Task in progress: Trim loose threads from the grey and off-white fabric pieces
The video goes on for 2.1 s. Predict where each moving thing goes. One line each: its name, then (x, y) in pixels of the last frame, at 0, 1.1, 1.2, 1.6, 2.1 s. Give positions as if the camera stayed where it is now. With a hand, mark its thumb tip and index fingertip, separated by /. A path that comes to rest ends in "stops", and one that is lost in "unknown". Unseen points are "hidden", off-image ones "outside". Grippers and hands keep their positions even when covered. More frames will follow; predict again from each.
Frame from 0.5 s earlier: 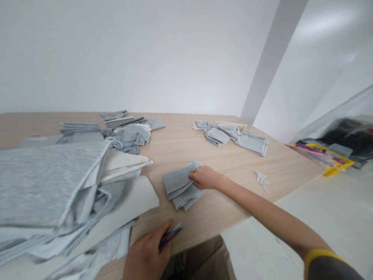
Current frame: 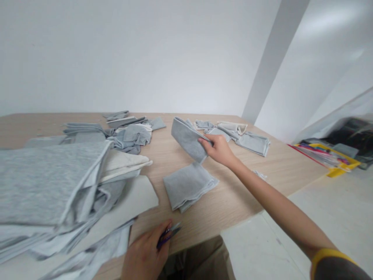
purple thread snips: (168, 234) outside outside (132, 270) (137, 277)
folded grey fabric piece: (189, 139) (193, 224) stops
right hand: (199, 140)/(204, 150) (210, 242)/(198, 222) (208, 251)/(198, 222) (210, 233)/(205, 219) (227, 225)/(225, 214)

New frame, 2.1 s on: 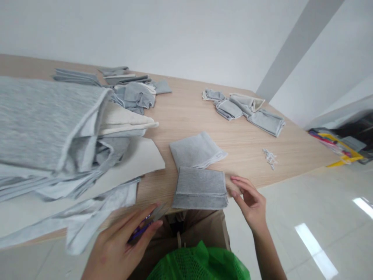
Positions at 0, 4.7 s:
purple thread snips: (146, 225) (171, 176)
left hand: (159, 227)/(156, 206) (180, 177)/(177, 167)
right hand: (234, 193)/(233, 184) (221, 150)/(216, 149)

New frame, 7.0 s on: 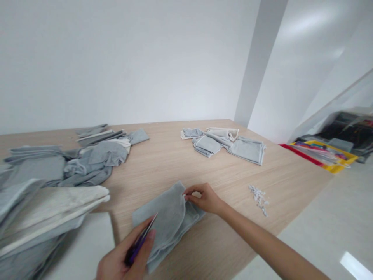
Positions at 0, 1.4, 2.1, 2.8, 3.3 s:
purple thread snips: (140, 240) (171, 201) (175, 202) (174, 202) (183, 214)
folded grey fabric stack: (168, 220) (178, 220) (179, 222) (181, 221) (178, 224)
left hand: (156, 237)/(155, 222) (183, 197)/(182, 201) (185, 198)/(181, 210) (186, 198)/(185, 206) (192, 211)/(191, 220)
right hand: (184, 199)/(183, 198) (185, 196)/(181, 196) (186, 196)/(184, 198) (188, 194)/(185, 194) (199, 205)/(197, 206)

